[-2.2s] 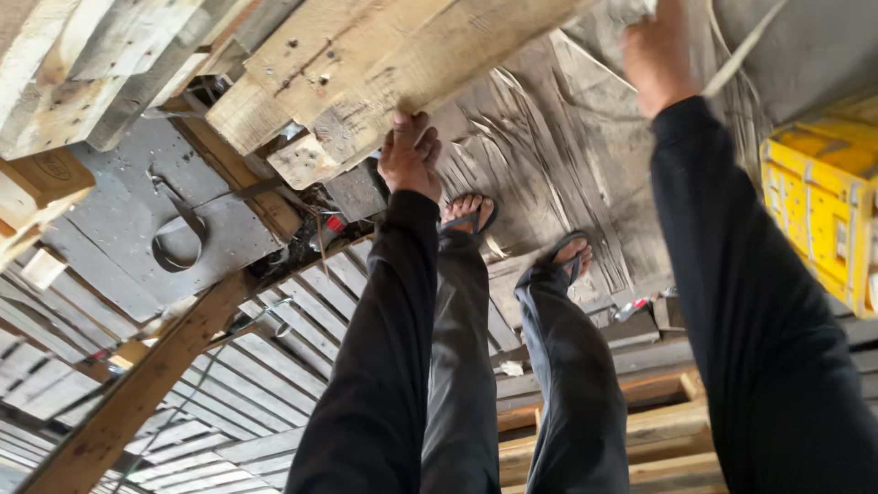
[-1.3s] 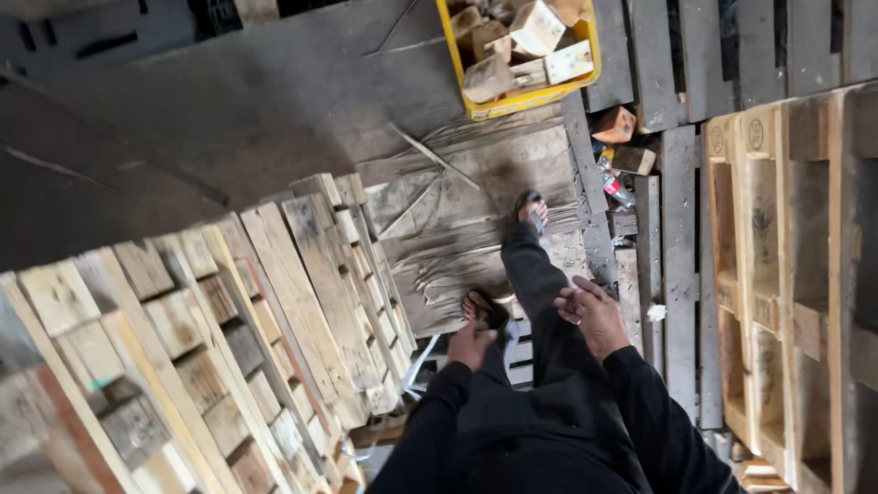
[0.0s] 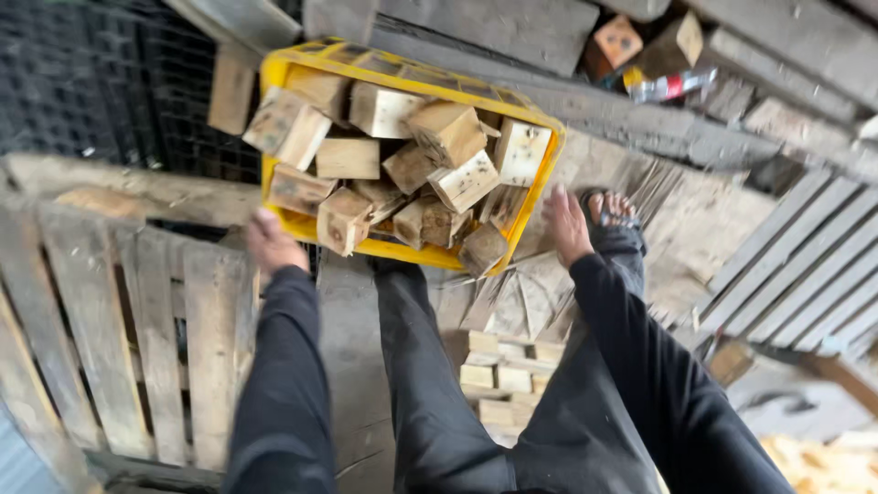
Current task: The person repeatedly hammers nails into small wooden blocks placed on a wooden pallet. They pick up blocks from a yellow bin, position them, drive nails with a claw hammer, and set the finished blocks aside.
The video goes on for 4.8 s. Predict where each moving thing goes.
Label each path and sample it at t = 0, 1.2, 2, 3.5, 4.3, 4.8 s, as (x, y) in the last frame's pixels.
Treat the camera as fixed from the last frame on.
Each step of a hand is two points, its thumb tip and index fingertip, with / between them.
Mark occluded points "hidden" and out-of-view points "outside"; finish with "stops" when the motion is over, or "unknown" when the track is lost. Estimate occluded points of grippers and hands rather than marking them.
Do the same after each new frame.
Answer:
yellow plastic bin: (409, 158) (626, 182) (681, 186) stops
large tan wooden block: (446, 133) (446, 133) (725, 144) hidden hidden hidden
pale nail-marked wooden block: (464, 180) (464, 180) (686, 173) hidden hidden hidden
pale wooden block: (384, 110) (384, 110) (384, 110) hidden (596, 107) outside
whitish wooden block: (521, 151) (521, 151) (521, 151) (521, 151) (750, 155) outside
left hand: (250, 177)/(251, 180) (482, 177)/(482, 164) (671, 177)/(773, 109) outside (676, 131)/(668, 54) outside
right hand: (547, 159)/(535, 162) (729, 195)/(730, 183) (676, 181)/(768, 155) unknown

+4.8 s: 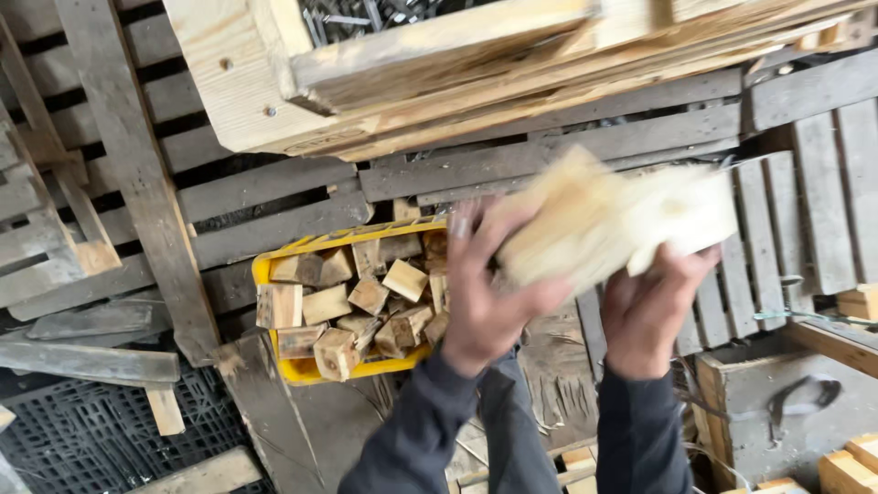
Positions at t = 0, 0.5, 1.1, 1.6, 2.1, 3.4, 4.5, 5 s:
yellowish wooden block: hidden hidden (379, 336) (523, 271) hidden hidden hidden hidden
weathered brown wooden block: hidden hidden (429, 336) (640, 236) hidden hidden hidden hidden
light tan wooden block: (405, 280) (405, 280) (405, 280) (405, 280) hidden (364, 319) hidden hidden
streaked brown wooden block: (445, 287) (445, 287) (445, 287) hidden hidden (480, 297) hidden hidden
wooden block with ringed grain: (335, 354) (335, 354) (335, 354) (335, 354) (335, 354) (335, 354) (335, 354) (306, 359)
left hand: (562, 289)/(534, 215) (528, 137)/(521, 95) (396, 335)/(393, 293) (527, 315)/(464, 254) unknown
right hand: (670, 248)/(695, 205) (674, 118)/(666, 99) (409, 350)/(421, 304) (649, 265)/(645, 219) (685, 95)/(681, 68) (459, 302)/(463, 280) (517, 233)/(522, 200) unknown

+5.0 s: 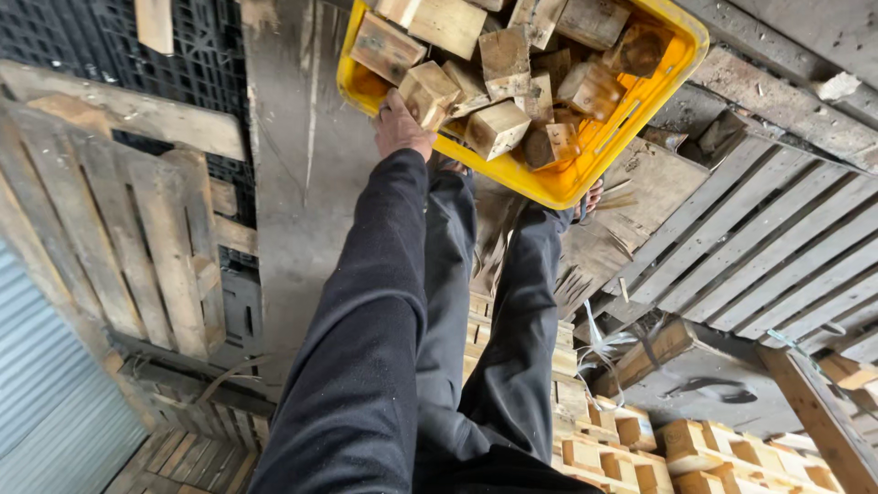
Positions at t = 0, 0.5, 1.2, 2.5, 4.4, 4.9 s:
wooden block with ringed grain: (428, 93) (429, 123) hidden hidden hidden hidden
left hand: (442, 127)/(385, 67) (389, 97)/(438, 119) unknown

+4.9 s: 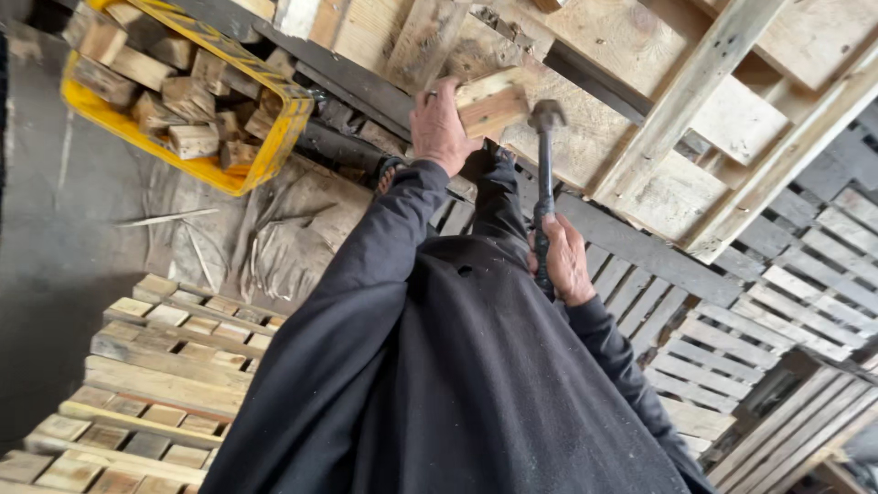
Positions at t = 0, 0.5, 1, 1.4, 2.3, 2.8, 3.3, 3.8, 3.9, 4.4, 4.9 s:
claw hammer: (546, 172) (640, 224) (745, 236) (662, 102) (683, 106) (641, 98) (628, 95) (631, 145) (834, 252) (756, 175) (768, 105)
whitish wooden block: outside outside outside outside outside outside (506, 96) (492, 99) (496, 97) stops
streaked brown wooden block: (491, 103) (488, 101) (490, 104) (489, 102) (623, 35) outside stops
left hand: (486, 140)/(460, 82) (485, 138)/(450, 82) (489, 140)/(452, 89) (491, 141)/(455, 89) (606, 84)/(569, 34) (551, 18)/outside (481, 95)/(478, 93) (514, 146)/(451, 88) (515, 139)/(457, 90) (510, 134)/(460, 93) (508, 134)/(460, 88)
right hand: (551, 219)/(543, 228) (623, 239)/(613, 220) (619, 214)/(607, 191) (603, 200)/(588, 189) (679, 173)/(661, 180) (657, 144)/(645, 168) (636, 155)/(626, 176) (623, 221)/(608, 221) (767, 281)/(713, 249) (744, 214)/(704, 198) (722, 165)/(685, 170)

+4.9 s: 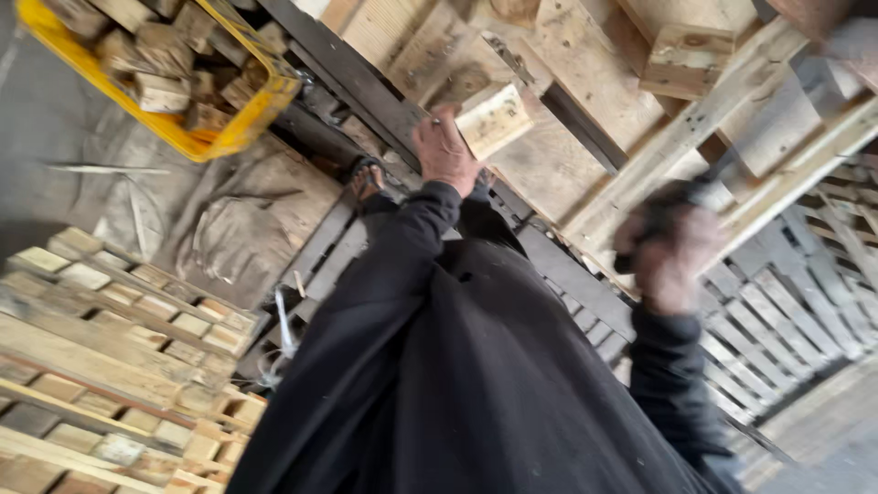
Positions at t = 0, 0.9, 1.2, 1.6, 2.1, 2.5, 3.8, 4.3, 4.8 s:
claw hammer: (713, 172) (620, 140) (541, 151) (732, 281) (734, 299) (588, 165) (551, 190) (556, 183) (606, 134)
whitish wooden block: (492, 119) (496, 119) (476, 106) (478, 108) (488, 113) (499, 117) hidden hidden hidden
wooden block with ringed grain: (514, 10) (514, 10) (514, 10) (514, 10) (514, 10) (514, 10) (500, 17) (382, 151) (405, 181)
left hand: (492, 156)/(457, 104) (465, 93)/(474, 126) (425, 92)/(466, 135) (474, 151)/(430, 94) (488, 154)/(452, 97) (506, 154)/(462, 104) (498, 48)/outside (348, 140)/(380, 140) (371, 171)/(392, 168)
right hand: (672, 214)/(641, 214) (593, 203)/(580, 210) (551, 202)/(550, 219) (603, 257)/(587, 236) (620, 274)/(607, 245) (586, 225)/(576, 235) (536, 233)/(535, 251) (541, 226)/(542, 242) (621, 169)/(665, 140)

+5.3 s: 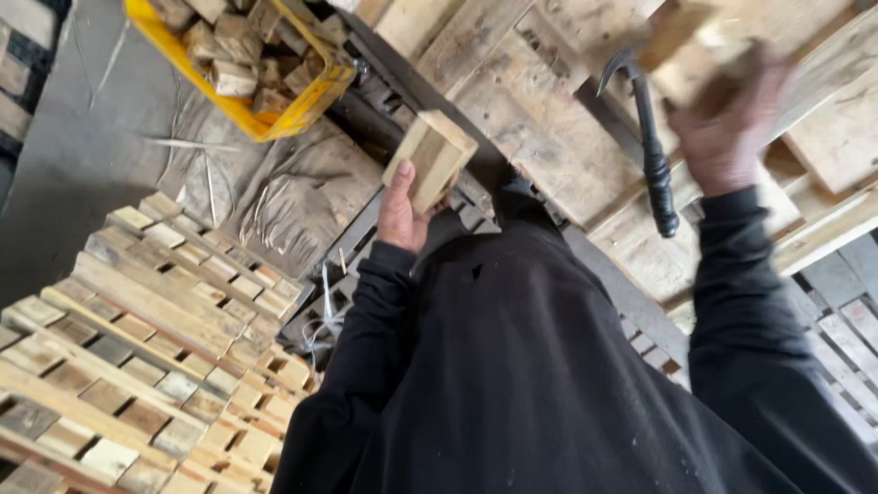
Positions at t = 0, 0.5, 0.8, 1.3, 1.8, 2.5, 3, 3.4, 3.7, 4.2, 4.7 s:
claw hammer: (648, 137) (648, 137) (649, 114) (639, 196) (613, 178) (796, 146) (614, 134) (682, 143) (666, 152) (604, 163) (606, 180)
streaked brown wooden block: (700, 55) hidden hidden hidden hidden outside outside outside outside hidden hidden
wooden block with ringed grain: (431, 159) (477, 115) (535, 127) (524, 127) (527, 121) (533, 123) (530, 116) (495, 103) (540, 93) (536, 94) (546, 98)
left hand: (405, 165)/(427, 153) (485, 159)/(439, 110) (541, 164)/(497, 108) (534, 168)/(483, 115) (537, 155)/(489, 113) (543, 166)/(490, 118) (537, 162)/(487, 114) (470, 104)/(452, 104) (465, 78)/(540, 100) (515, 164)/(466, 53) (523, 158)/(538, 30)
right hand: (669, 112)/(733, 48) (573, 174)/(636, 112) (644, 183)/(667, 173) (606, 273)/(597, 257) (615, 246)/(605, 255) (731, 257)/(703, 259) (617, 220)/(604, 226) (665, 218)/(654, 217) (653, 227)/(649, 222) (592, 215)/(591, 221) (576, 244)/(571, 241)

